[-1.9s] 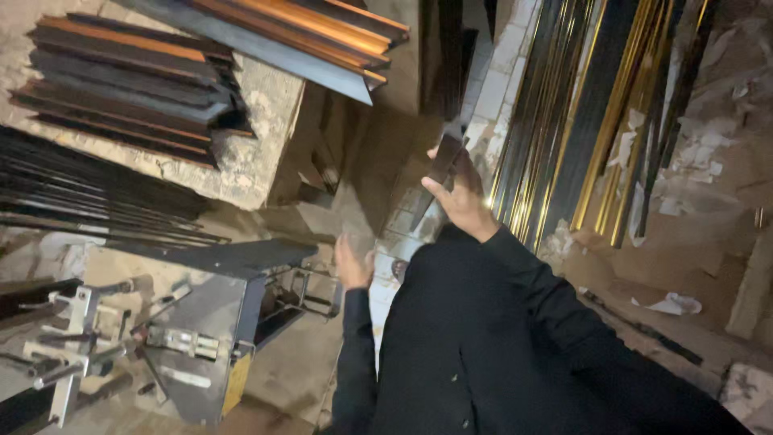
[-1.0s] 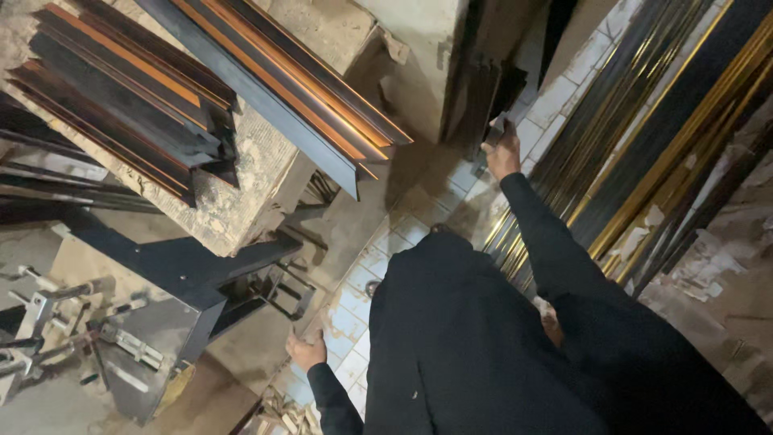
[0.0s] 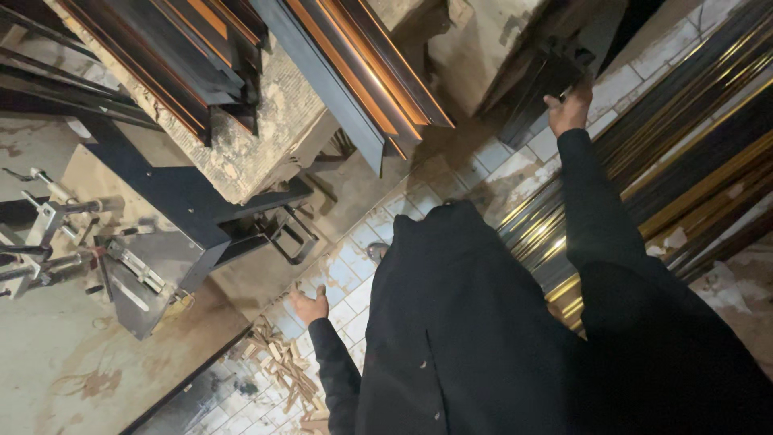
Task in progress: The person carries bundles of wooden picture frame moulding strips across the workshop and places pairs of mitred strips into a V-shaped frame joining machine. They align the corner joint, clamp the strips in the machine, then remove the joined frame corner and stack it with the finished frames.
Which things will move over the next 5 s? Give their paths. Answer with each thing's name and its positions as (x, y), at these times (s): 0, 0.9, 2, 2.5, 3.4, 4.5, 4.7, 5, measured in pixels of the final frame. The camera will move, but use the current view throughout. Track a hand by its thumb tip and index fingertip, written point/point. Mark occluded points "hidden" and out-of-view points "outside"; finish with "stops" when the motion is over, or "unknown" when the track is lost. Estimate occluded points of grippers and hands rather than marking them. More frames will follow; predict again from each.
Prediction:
short brown and orange moulding strip: (145, 70) (145, 70) (151, 77) (140, 83) outside (160, 324) (156, 317) (135, 313)
long brown and orange moulding strip: (384, 58) (384, 58) (404, 71) (408, 78) (269, 117) (278, 272) (274, 272) (250, 269)
left hand: (324, 267)/(283, 261) (255, 189)/(216, 179) (247, 147)/(238, 140) (252, 131)/(249, 125) (249, 284)/(213, 285) (211, 367)/(168, 352) (196, 354)/(159, 342) (175, 325)/(141, 318)
right hand: (528, 79)/(568, 30) (465, 90)/(485, 61) (524, 219)/(531, 175) (476, 172)/(495, 138) (386, 178)/(392, 147) (319, 234)/(280, 212) (309, 239)/(280, 211) (280, 234)/(259, 208)

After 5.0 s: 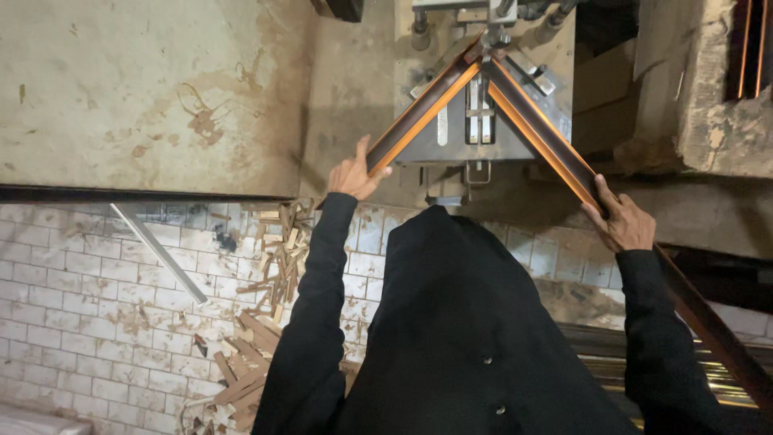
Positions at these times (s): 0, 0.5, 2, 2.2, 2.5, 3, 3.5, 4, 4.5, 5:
short brown and orange moulding strip: (405, 127) (406, 125) (396, 161) (397, 159) (401, 161) (400, 161) (398, 161) (400, 158) (399, 160) (399, 135)
long brown and orange moulding strip: (628, 227) (630, 190) hidden (602, 190) (605, 195) (605, 195) (608, 198) (612, 198) (620, 203) (620, 178)
left hand: (395, 169)/(366, 128) (405, 153)/(375, 110) (468, 105)/(449, 72) (465, 111)/(446, 76) (462, 118)/(444, 87) (460, 119)/(441, 89) (459, 124)/(440, 94) (460, 121)/(443, 89) (462, 119)/(444, 88) (465, 91)/(445, 57)
right hand: (579, 201)/(597, 165) (568, 156)/(579, 119) unknown

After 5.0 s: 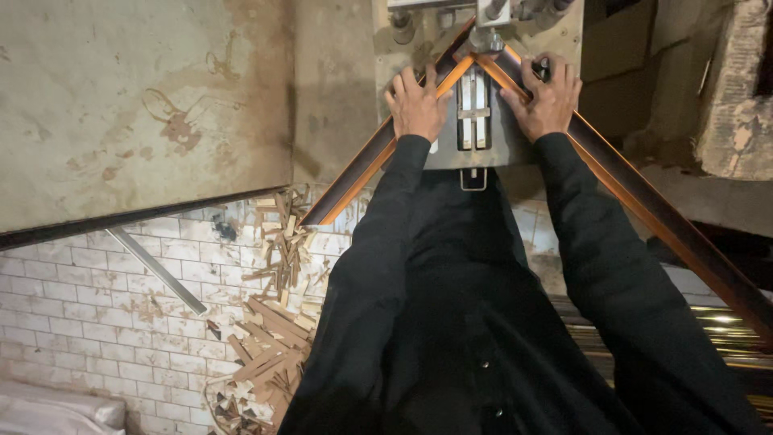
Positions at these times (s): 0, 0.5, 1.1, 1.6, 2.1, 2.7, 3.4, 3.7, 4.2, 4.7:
short brown and orange moulding strip: (386, 137) (395, 132) (394, 136) (392, 135) (395, 134) (399, 127) (425, 217) (509, 305) (702, 381) outside
long brown and orange moulding strip: (628, 184) (630, 185) (624, 188) (630, 191) (632, 198) (626, 182) (644, 304) (763, 401) outside outside
left hand: (457, 84)/(433, 46) (413, 129)/(380, 87) (400, 150)/(363, 127) (400, 147)/(363, 124) (400, 148)/(362, 125) (367, 198)/(343, 146) (511, 296)/(535, 258) (570, 315)/(604, 309) (615, 325)/(666, 311) (558, 258)/(582, 227)
right hand: (490, 84)/(514, 44) (493, 89)/(517, 52) (495, 92)/(519, 59) (496, 92)/(519, 59) (494, 95)/(519, 58) (604, 194)/(656, 151) (643, 293)/(650, 283) (711, 372)/outside outside (766, 344)/outside

